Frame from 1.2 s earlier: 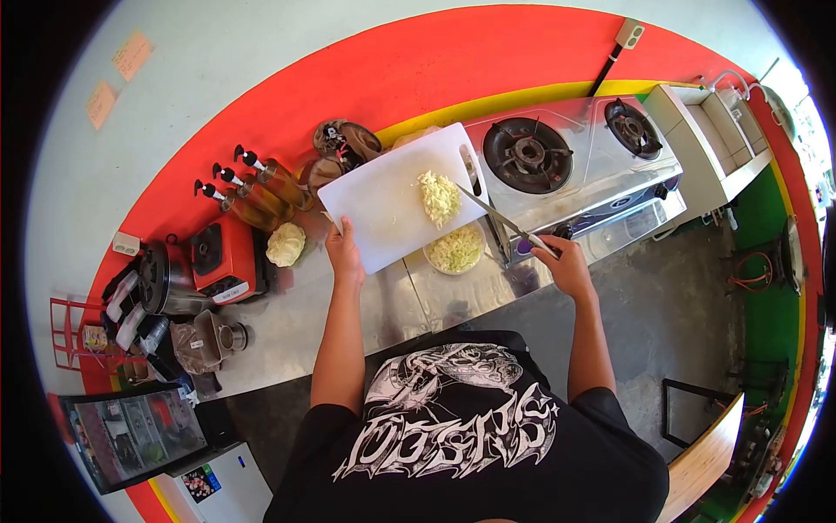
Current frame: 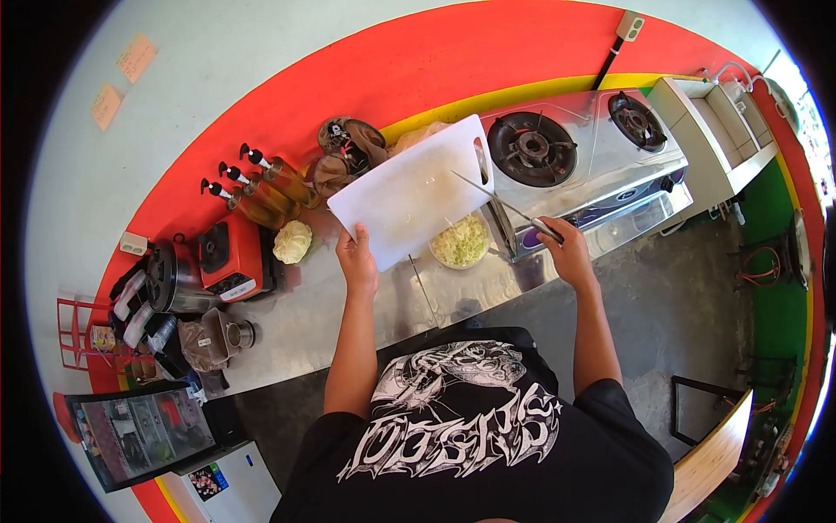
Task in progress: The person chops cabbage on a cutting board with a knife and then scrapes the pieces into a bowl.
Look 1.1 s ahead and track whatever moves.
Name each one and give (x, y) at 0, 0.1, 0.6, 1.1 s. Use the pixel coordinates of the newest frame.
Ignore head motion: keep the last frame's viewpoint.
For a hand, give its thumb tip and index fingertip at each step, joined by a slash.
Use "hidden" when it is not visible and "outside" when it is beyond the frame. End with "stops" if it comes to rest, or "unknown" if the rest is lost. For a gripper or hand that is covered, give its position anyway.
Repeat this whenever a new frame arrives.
white plastic cutting board: (411, 194) (412, 194) (414, 195) (397, 202)
left hand: (359, 223)/(365, 213) (359, 224)/(364, 214) (360, 230)/(365, 217) (344, 239)/(352, 227)

